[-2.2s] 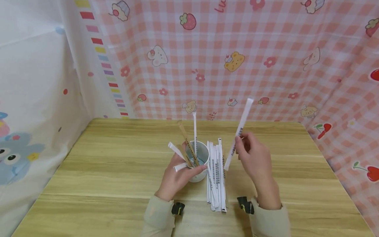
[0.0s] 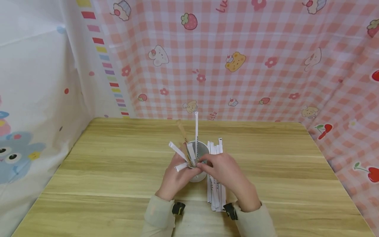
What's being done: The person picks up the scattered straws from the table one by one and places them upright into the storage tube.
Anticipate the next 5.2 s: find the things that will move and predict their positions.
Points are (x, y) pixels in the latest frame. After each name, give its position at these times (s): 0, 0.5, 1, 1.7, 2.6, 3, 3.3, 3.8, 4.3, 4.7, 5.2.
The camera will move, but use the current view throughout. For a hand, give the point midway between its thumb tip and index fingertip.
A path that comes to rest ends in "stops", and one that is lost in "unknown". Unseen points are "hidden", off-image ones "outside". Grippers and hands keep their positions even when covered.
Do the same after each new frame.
white paper-wrapped straw: (223, 176) (223, 176) (223, 176) (223, 175) (226, 176) (228, 167) (231, 148) (240, 138) (215, 143) (203, 145) (198, 149)
right hand: (196, 163) (218, 149) (222, 158) (220, 169) (223, 169) (226, 161) (228, 144) (228, 142) (211, 147) (201, 153) (197, 159)

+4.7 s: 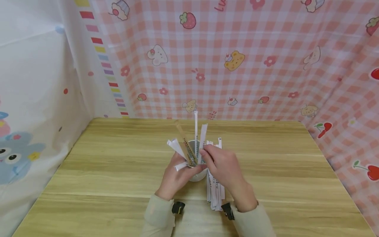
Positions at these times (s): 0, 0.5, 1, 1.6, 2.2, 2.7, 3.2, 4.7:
white paper-wrapped straw: (202, 144) (197, 149) (196, 149) (210, 141) stops
brown paper-wrapped straw: hidden hidden hidden hidden (224, 177) (225, 176) (226, 173) (236, 134)
right hand: (200, 152) (196, 158) (200, 157) (223, 147) (220, 166) (220, 168) (221, 171) (224, 140)

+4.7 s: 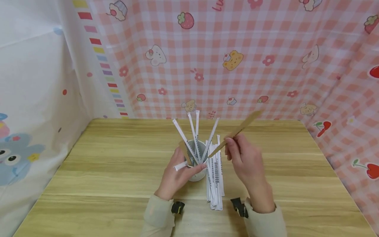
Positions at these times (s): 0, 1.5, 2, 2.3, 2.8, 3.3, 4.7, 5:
brown paper-wrapped straw: (235, 134) (208, 144) (207, 138) stops
white paper-wrapped straw: (221, 166) (221, 166) (221, 166) (221, 166) (221, 166) (220, 165) (231, 128) (219, 130)
right hand: (223, 140) (205, 158) (221, 158) (218, 164) (217, 168) (220, 169) (217, 143) (206, 148)

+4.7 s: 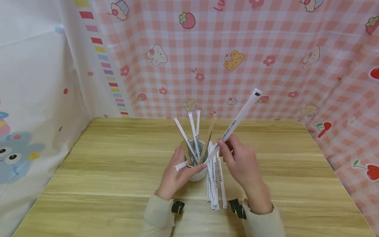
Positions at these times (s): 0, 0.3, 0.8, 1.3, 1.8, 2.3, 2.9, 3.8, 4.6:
white paper-wrapped straw: (232, 128) (219, 129) (208, 143) (211, 145) (209, 139) stops
white paper-wrapped straw: (221, 176) (221, 176) (221, 176) (221, 176) (221, 176) (221, 176) (220, 176) (225, 169) (241, 129)
right hand: (217, 143) (207, 148) (201, 160) (204, 161) (213, 152) (218, 164) (219, 171) (221, 165) (231, 137)

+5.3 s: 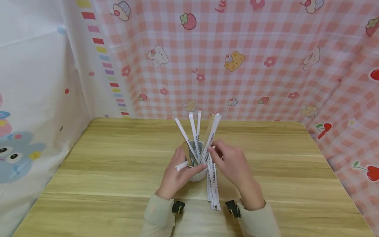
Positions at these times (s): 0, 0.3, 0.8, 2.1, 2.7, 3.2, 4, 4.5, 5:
white paper-wrapped straw: (210, 138) (206, 145) (210, 146) (209, 140) stops
white paper-wrapped straw: hidden hidden hidden (216, 177) (219, 177) (220, 176) (227, 144) (240, 131) (207, 143)
right hand: (207, 147) (204, 156) (206, 157) (214, 168) (218, 171) (218, 170) (223, 142) (229, 138) (204, 151)

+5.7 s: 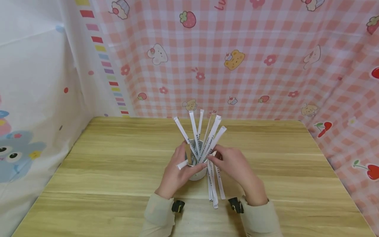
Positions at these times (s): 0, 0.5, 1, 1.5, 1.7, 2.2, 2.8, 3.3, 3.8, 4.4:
white paper-wrapped straw: (218, 171) (218, 171) (217, 170) (220, 169) (221, 168) (225, 148) (235, 124) (225, 129) (206, 137) (207, 143)
right hand: (207, 155) (214, 158) (216, 167) (221, 171) (220, 170) (224, 152) (226, 137) (214, 141) (202, 153) (201, 161)

